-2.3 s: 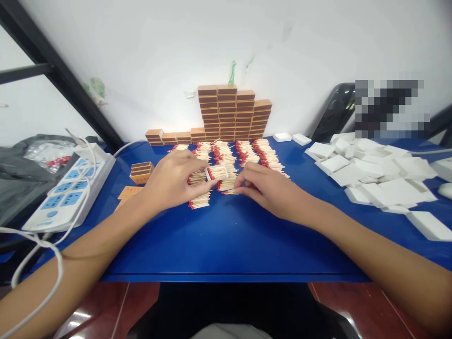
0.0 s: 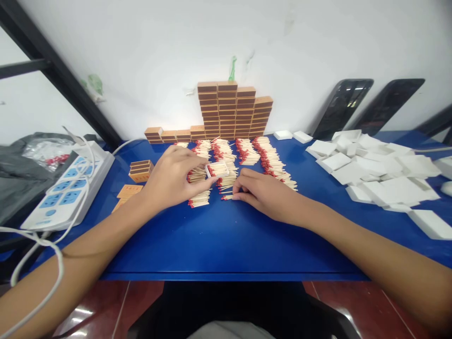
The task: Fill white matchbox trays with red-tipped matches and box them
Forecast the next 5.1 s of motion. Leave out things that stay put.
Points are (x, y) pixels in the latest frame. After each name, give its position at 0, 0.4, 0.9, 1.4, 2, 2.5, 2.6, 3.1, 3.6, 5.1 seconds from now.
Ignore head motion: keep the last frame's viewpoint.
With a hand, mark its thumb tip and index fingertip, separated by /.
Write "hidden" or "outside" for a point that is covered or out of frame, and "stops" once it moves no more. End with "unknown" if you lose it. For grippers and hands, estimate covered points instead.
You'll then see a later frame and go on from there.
white matchbox tray: (218, 170) (217, 170) (218, 171) (218, 172) (218, 172) (224, 181) (228, 183) (230, 186) (232, 195) (234, 200)
small bunch of red-tipped matches: (230, 197) (229, 198) (229, 199) (230, 199) (230, 199) (230, 182) (231, 181) (231, 182) hidden hidden
left hand: (215, 178)/(209, 168) (216, 179)/(209, 168) (215, 179)/(209, 168) (216, 179)/(210, 170) (216, 180)/(209, 170) (224, 189)/(217, 176) (226, 191)/(221, 177) (227, 194)/(225, 180) (229, 205)/(227, 189) (228, 205)/(231, 205)
right hand: (234, 194)/(237, 198) (237, 190)/(239, 194) (234, 197)/(230, 196) (233, 196)/(233, 198) (231, 196)/(233, 198) (238, 179)/(238, 180) (237, 179)/(237, 181) (241, 179)/(240, 180) (237, 188)/(238, 191) (239, 197)/(238, 197)

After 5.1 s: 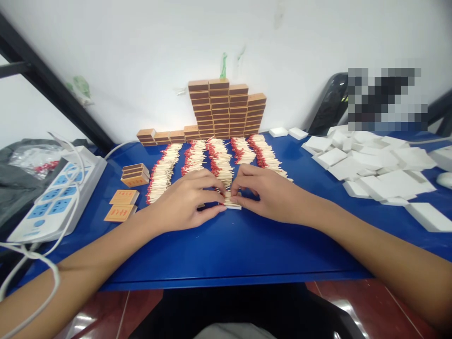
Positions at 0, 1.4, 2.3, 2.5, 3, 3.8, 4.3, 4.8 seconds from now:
white matchbox tray: (230, 201) (232, 204) (232, 205) (232, 205) (232, 203) (223, 201) (221, 206) (222, 206)
single red-tipped match: hidden hidden hidden (230, 203) (235, 189) (225, 190) stops
left hand: (224, 207)/(227, 206) (225, 212)/(231, 212) (227, 212)/(230, 212) (228, 211)/(233, 209) (228, 210)/(232, 200) (219, 210)/(216, 197) (217, 216)/(213, 203) (218, 216)/(214, 203)
right hand: (235, 197)/(234, 198) (236, 199)/(236, 196) (238, 206)/(239, 205) (237, 205)/(239, 203) (239, 191)/(240, 191) (233, 189)/(228, 190) (229, 190)/(228, 191) (230, 190)/(233, 192)

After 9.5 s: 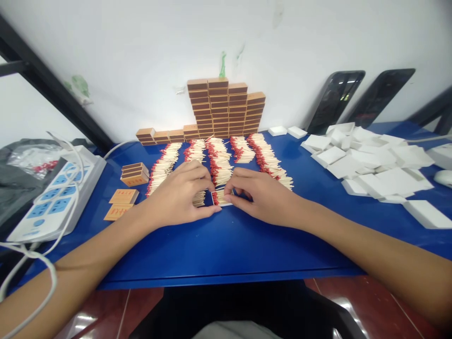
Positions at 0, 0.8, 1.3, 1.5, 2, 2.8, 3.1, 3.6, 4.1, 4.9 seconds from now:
white matchbox tray: (222, 198) (225, 198) (225, 199) (224, 197) (221, 188) (228, 207) (227, 206) (224, 195) (201, 158) (206, 164)
orange matchbox sleeve: (135, 178) (135, 178) (135, 178) (135, 178) (135, 178) (135, 178) (134, 179) (131, 146) (231, 155) (229, 159)
left hand: (221, 208)/(216, 194) (222, 199)/(223, 188) (227, 211)/(219, 192) (224, 209)/(213, 197) (220, 197)/(212, 186) (226, 218)/(218, 204) (224, 217)/(221, 203) (222, 205)/(214, 193) (200, 167)/(193, 157) (205, 174)/(199, 161)
right hand: (230, 195)/(230, 198) (232, 192)/(232, 195) (238, 181)/(237, 184) (248, 158)/(251, 163) (263, 84)/(268, 93) (136, 172)/(137, 159) (133, 184)/(134, 172) (139, 152)/(145, 148) (233, 163)/(241, 161) (230, 151)/(229, 154)

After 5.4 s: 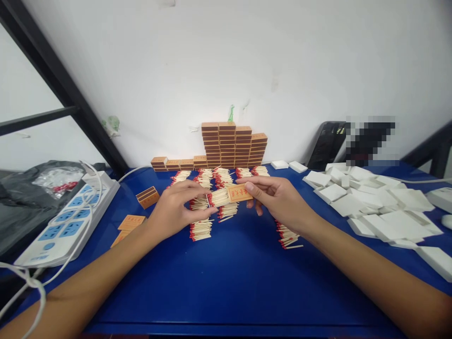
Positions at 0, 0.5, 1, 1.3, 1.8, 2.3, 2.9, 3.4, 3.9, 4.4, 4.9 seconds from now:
left hand: (215, 209)/(213, 193) (216, 210)/(215, 194) (216, 208)/(216, 193) (215, 203)/(213, 192) (213, 203)/(212, 191) (214, 204)/(213, 192) (216, 204)/(213, 189) (214, 206)/(214, 188) (212, 201)/(211, 183) (213, 206)/(215, 187) (218, 210)/(218, 190)
right hand: (243, 185)/(235, 184) (243, 186)/(235, 188) (243, 185)/(234, 185) (237, 199)/(234, 181) (241, 198)/(237, 180) (241, 201)/(236, 184) (238, 200)/(236, 183) (240, 202)/(236, 183) (236, 208)/(234, 186) (238, 207)/(234, 184) (234, 213)/(231, 190)

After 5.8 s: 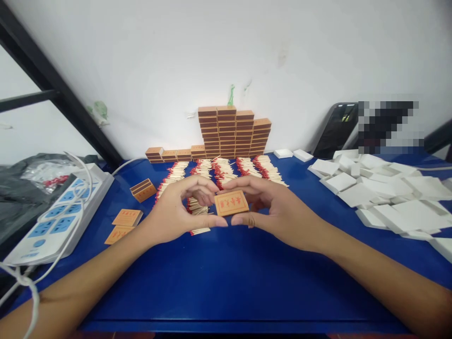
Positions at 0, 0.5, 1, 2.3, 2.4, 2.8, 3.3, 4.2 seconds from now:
orange matchbox sleeve: (231, 202) (182, 153) (154, 150) hidden hidden hidden hidden hidden
left hand: (227, 230)/(217, 196) (185, 166)/(181, 155) (163, 153)/(159, 146) (191, 158)/(198, 147) (191, 158)/(197, 147) (193, 157)/(198, 147) (193, 158)/(197, 147) (192, 155)/(195, 142)
right hand: (229, 226)/(222, 193) (239, 191)/(237, 167) (243, 186)/(239, 176) (252, 177)/(248, 180) stops

